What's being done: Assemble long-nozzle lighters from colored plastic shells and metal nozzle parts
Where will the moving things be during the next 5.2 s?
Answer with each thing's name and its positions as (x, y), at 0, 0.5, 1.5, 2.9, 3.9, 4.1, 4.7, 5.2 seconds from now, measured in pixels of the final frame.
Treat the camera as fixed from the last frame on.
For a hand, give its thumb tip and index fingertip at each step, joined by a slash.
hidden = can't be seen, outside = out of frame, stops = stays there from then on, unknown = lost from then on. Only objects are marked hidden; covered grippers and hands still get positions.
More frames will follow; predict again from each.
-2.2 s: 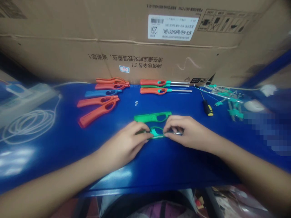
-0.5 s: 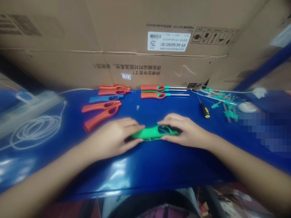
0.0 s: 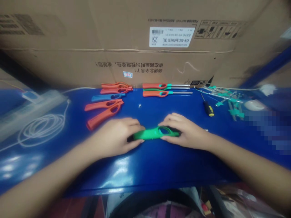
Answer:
green plastic lighter shell cover: (154, 133) (153, 134) (153, 130) (156, 126) (155, 128) (151, 126) stops
green lighter body with metal nozzle: (154, 137) (153, 137) (154, 132) (156, 130) (156, 130) (153, 129) stops
left hand: (142, 140)/(146, 134) (142, 140)/(146, 134) (148, 137)/(148, 138) (149, 129)/(151, 126) (148, 137)/(151, 129) (145, 135)/(149, 128) (145, 133)/(149, 128) (144, 132)/(147, 127)
right hand: (163, 138)/(158, 129) (162, 138)/(157, 129) (165, 131)/(166, 130) (163, 132)/(161, 124) (165, 132)/(160, 124) (167, 129)/(164, 125) (167, 127)/(165, 125) (165, 127)/(164, 122)

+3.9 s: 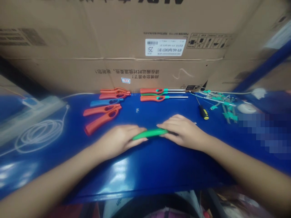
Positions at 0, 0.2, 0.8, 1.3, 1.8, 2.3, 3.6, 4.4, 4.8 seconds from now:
green plastic lighter shell cover: (151, 132) (148, 130) (149, 130) (148, 129) (144, 125) (145, 131) (147, 134) (146, 143) (147, 132)
green lighter body with metal nozzle: (152, 134) (149, 133) (150, 132) (149, 131) (146, 126) (147, 134) (149, 136) (148, 146) (149, 135)
left hand: (145, 141)/(148, 133) (141, 139)/(146, 132) (142, 137)/(146, 132) (141, 136)/(144, 131) (136, 132)/(138, 127) (146, 137)/(140, 144) (147, 131)/(139, 145) (146, 146)/(146, 148) (145, 137)/(147, 129)
right hand: (162, 135)/(157, 128) (163, 133)/(161, 129) (163, 131)/(162, 129) (162, 131)/(161, 126) (168, 124)/(167, 122) (164, 132)/(162, 130) (163, 135)/(161, 132) (162, 144)/(160, 148) (164, 131)/(163, 128)

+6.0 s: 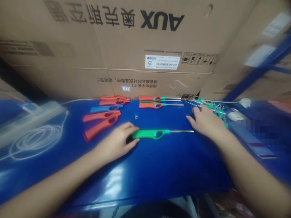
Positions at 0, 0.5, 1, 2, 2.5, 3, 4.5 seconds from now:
green plastic lighter shell cover: (148, 134) (148, 136) (145, 136) (162, 144) (161, 144) (161, 144) (165, 145)
green lighter body with metal nozzle: (151, 136) (151, 139) (147, 138) (163, 147) (162, 146) (162, 146) (167, 148)
black and yellow screwdriver: (192, 109) (175, 111) (152, 129) (168, 118) (166, 124) (166, 125) (174, 125)
small silver screw: hidden hidden (134, 119) (147, 132) (144, 144) (147, 144) hidden
left hand: (139, 138)/(141, 131) (136, 141)/(142, 134) (138, 144)/(142, 135) (150, 154)/(157, 142) (148, 149)/(151, 142) (147, 147)/(149, 147) (158, 153)/(159, 151)
right hand: (188, 115)/(193, 113) (176, 114)/(170, 109) (153, 132)/(148, 125) (174, 104)/(172, 113) (170, 108)/(169, 117) (169, 109)/(168, 119) (170, 130)/(179, 109)

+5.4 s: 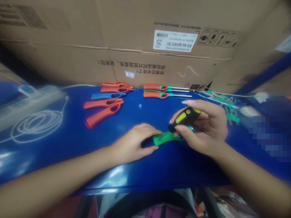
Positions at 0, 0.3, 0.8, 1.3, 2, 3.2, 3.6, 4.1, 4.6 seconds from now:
black and yellow screwdriver: (180, 120) (180, 120) (180, 120) (177, 121) (175, 121) (171, 131) (171, 128) (171, 126) (176, 128)
left hand: (158, 148)/(164, 136) (157, 147)/(156, 141) (157, 147)/(158, 141) (157, 146)/(158, 141) (157, 147)/(159, 135) (158, 150)/(166, 140) stops
right hand: (174, 129)/(189, 102) (174, 129)/(188, 103) (174, 129)/(189, 104) (172, 132)/(181, 106) (173, 128)/(168, 107) (169, 125)/(161, 115) (175, 127)/(161, 114) (178, 123)/(160, 109) (170, 130)/(162, 114)

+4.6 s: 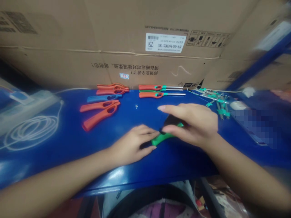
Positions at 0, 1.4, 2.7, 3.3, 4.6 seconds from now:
green plastic lighter shell cover: (165, 136) (160, 139) (164, 136) (159, 139) (164, 136)
green lighter body with metal nozzle: (166, 138) (160, 141) (166, 138) (160, 141) (165, 138)
black and yellow screwdriver: (168, 123) (168, 127) (162, 122) (167, 125) (162, 118)
right hand: (163, 126)/(155, 111) (160, 132)/(157, 125) (168, 121)/(150, 106) (160, 129)/(155, 120) (168, 121)/(150, 105)

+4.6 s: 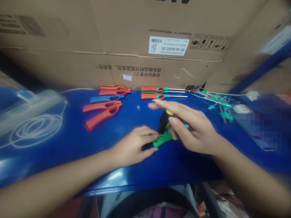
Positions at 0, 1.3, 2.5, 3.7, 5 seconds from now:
black and yellow screwdriver: (165, 121) (166, 128) (165, 129) (165, 128) (170, 124)
right hand: (170, 123)/(153, 107) (163, 130)/(154, 120) (164, 131)/(157, 127) (163, 130)/(155, 127) (164, 134)/(159, 115)

